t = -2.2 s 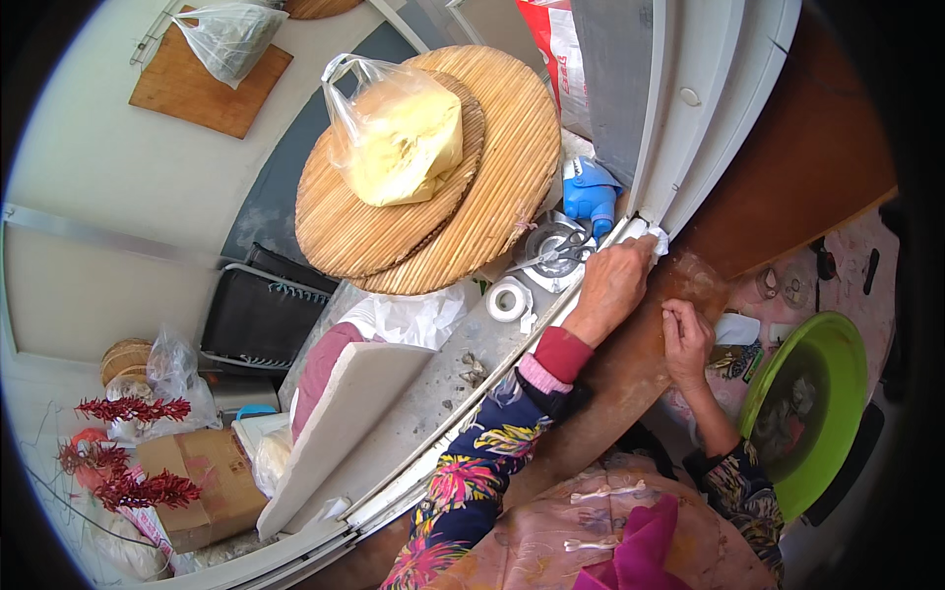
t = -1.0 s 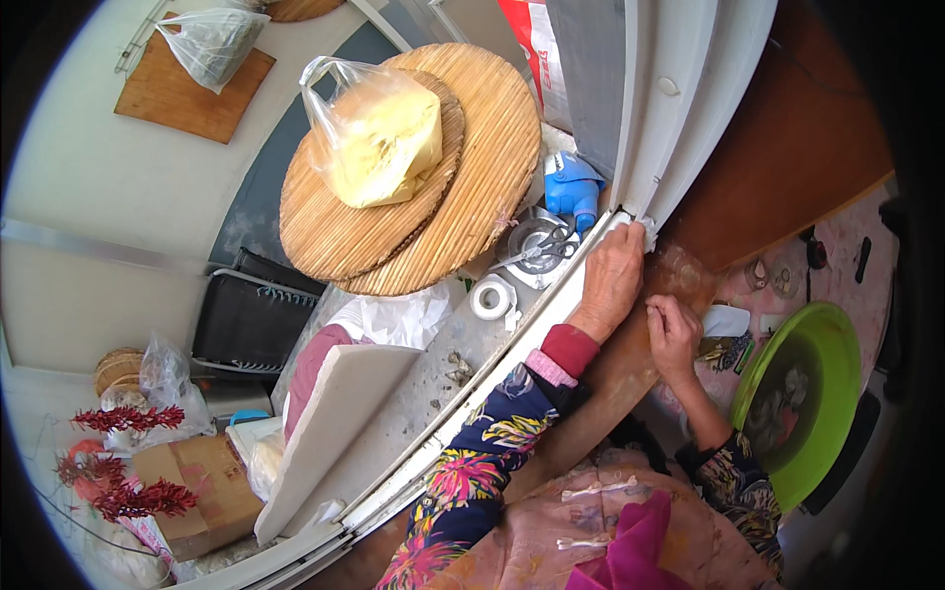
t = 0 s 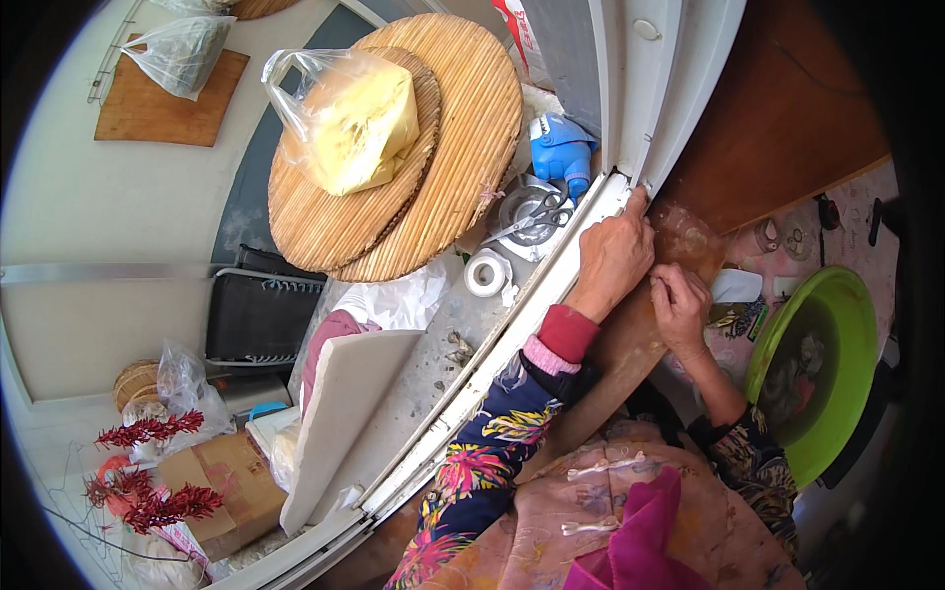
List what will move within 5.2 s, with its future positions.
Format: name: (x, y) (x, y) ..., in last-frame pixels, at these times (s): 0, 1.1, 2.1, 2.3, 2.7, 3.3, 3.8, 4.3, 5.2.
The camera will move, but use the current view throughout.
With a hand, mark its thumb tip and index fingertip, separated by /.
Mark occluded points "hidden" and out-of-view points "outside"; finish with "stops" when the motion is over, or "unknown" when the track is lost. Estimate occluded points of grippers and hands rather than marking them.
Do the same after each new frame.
crumpled white cleaning wipe: (642, 193) (638, 200) (639, 199) (645, 186) (643, 188) (638, 200) (585, 277) (632, 197) (463, 411)
left hand: (643, 221)/(638, 193) (629, 218)/(627, 217) (629, 214)/(625, 218) (638, 199)/(636, 203) (638, 213)/(640, 209) (623, 220)/(629, 211) (577, 290)/(575, 290) (615, 215)/(616, 219) (463, 425)/(467, 416)
right hand: (656, 278)/(656, 273) (655, 275)/(656, 273) (656, 276)/(656, 273) (656, 277)/(656, 274) (655, 278)/(655, 275) (654, 274)/(655, 272) (654, 271)/(654, 268) (651, 270)/(651, 267) (656, 243)/(655, 237)

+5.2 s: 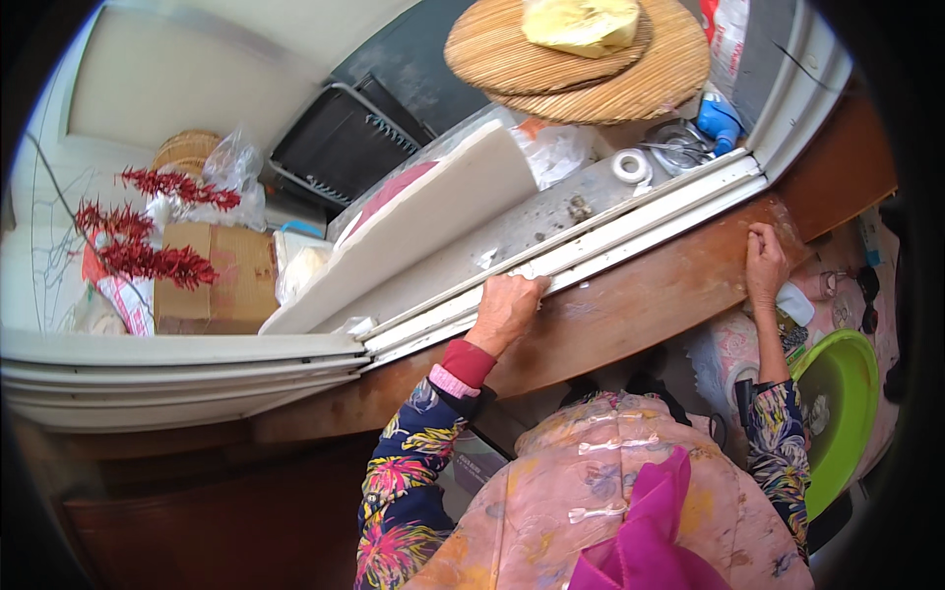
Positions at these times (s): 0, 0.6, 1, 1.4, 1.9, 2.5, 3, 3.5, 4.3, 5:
crumpled white cleaning wipe: (540, 280) (482, 322) (453, 333) (455, 329) (464, 321) (445, 330) (398, 328) (389, 328) (386, 322) (399, 330)
left hand: (534, 292)/(539, 288) (472, 318)/(480, 307) (442, 332)/(449, 319) (445, 334)/(447, 323) (441, 331)/(440, 328) (447, 344)/(437, 341) (392, 375)/(381, 369) (392, 387)/(386, 386) (415, 386)/(411, 385) (429, 385)/(426, 382)
right hand: (754, 232)/(754, 228) (545, 309)/(539, 304) (469, 345)/(461, 318) (461, 333)/(461, 326) (488, 315)/(483, 312) (453, 331)/(449, 322) (404, 325)/(400, 316) (392, 317)/(390, 317) (384, 320)/(384, 318) (402, 323)/(404, 324)

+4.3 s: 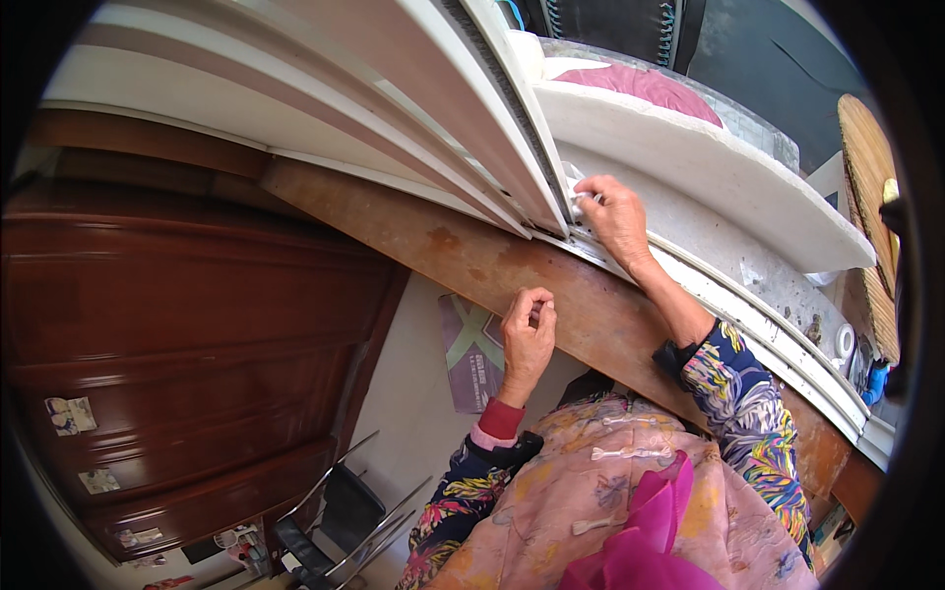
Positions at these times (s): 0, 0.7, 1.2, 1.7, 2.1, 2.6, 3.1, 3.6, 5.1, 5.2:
crumpled white cleaning wipe: (580, 204) (582, 224) (589, 218) (582, 229) (588, 219) (609, 202) (624, 219) (619, 214) (534, 216) (536, 217)
left hand: (549, 301)/(547, 298) (559, 311)/(559, 305) (564, 315)/(564, 309) (568, 322)/(569, 315) (571, 323)/(571, 316) (559, 316)/(559, 308) (559, 319)/(560, 312) (508, 320)/(507, 314) (515, 312)/(512, 305) (514, 312)/(512, 305)
right hand: (583, 200)/(581, 196) (596, 222)/(594, 225) (597, 212)/(595, 213) (592, 219)/(584, 218) (596, 222)/(588, 223) (612, 217)/(608, 213) (630, 229)/(627, 225) (626, 215)/(625, 219) (549, 216)/(539, 215) (549, 217)/(535, 214)

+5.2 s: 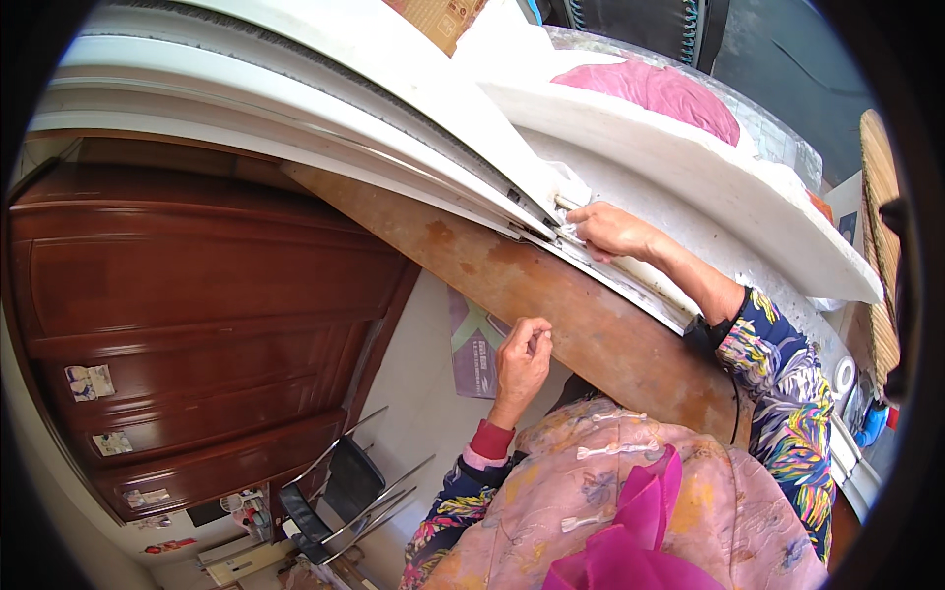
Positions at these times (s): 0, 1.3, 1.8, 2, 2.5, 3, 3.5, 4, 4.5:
crumpled white cleaning wipe: (570, 230) (588, 229) (619, 249) (606, 242) (612, 246) (626, 256) (588, 244) (619, 262) (586, 249)
left hand: (546, 334)/(544, 327) (561, 333)/(561, 329) (535, 321)/(534, 317) (534, 323)/(532, 319) (536, 329)/(533, 324) (526, 325)/(525, 322) (518, 338)/(517, 334) (515, 327)/(510, 322) (537, 225)/(424, 205)
right hand: (586, 233)/(568, 225) (603, 238)/(582, 224) (626, 250)/(618, 250) (614, 242)/(608, 241) (624, 253)/(626, 250) (636, 260)/(641, 259) (601, 255)/(607, 255) (625, 253)/(632, 251) (593, 244)/(595, 239)

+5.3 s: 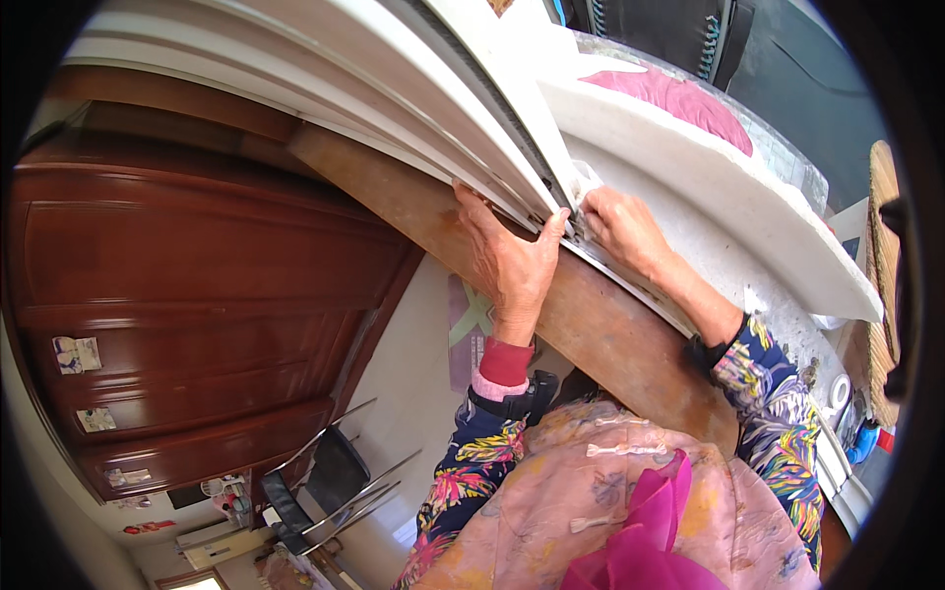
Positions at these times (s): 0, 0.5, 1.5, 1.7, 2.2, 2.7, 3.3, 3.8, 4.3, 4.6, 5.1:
crumpled white cleaning wipe: (580, 224) (591, 219) (588, 213) (595, 212) (588, 214) (584, 216) (583, 215) (578, 218) (575, 220) (574, 224) (579, 239)
left hand: (563, 213)/(454, 181) (578, 195)/(473, 166) (575, 196)/(466, 166) (576, 196)/(465, 164) (579, 200)/(468, 168) (576, 197)/(463, 167) (571, 196)/(460, 168) (568, 202)/(460, 173) stops
right hand: (592, 217)/(589, 210) (602, 225)/(600, 216) (598, 226)/(602, 217) (598, 223)/(604, 215) (594, 221)/(602, 217) (594, 224)/(598, 220) (590, 218)/(592, 213) (592, 228)/(585, 218) (597, 237)/(583, 223) stops

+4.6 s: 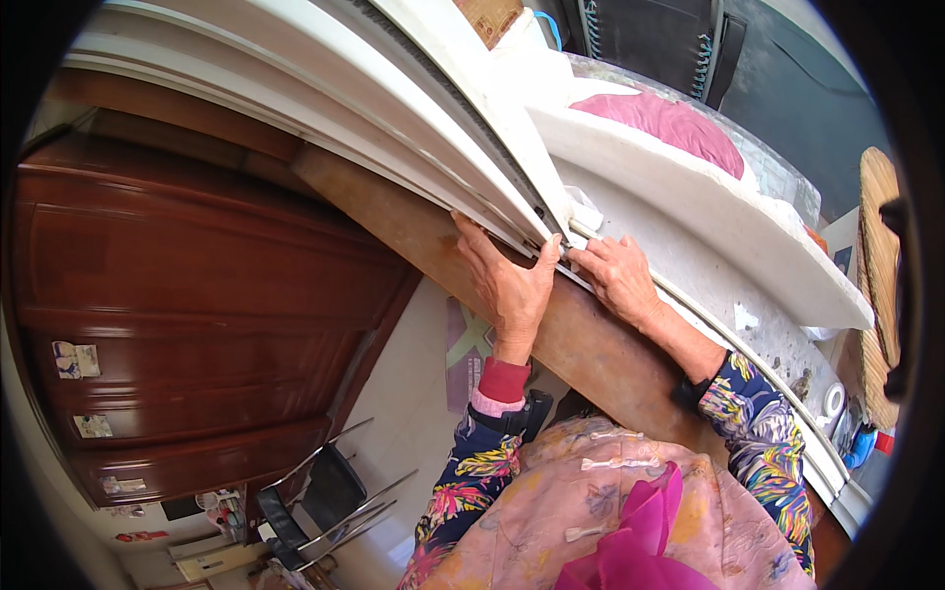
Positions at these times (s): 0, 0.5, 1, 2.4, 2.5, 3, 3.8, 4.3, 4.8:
crumpled white cleaning wipe: (567, 254) (572, 268) (568, 275) (574, 261) (577, 256) stops
right hand: (585, 268)/(575, 256) (585, 270)/(570, 249) (584, 272)/(578, 258) (586, 261)/(593, 258) (588, 259)/(596, 257) (585, 253)/(589, 235) (589, 254)/(597, 248) stops

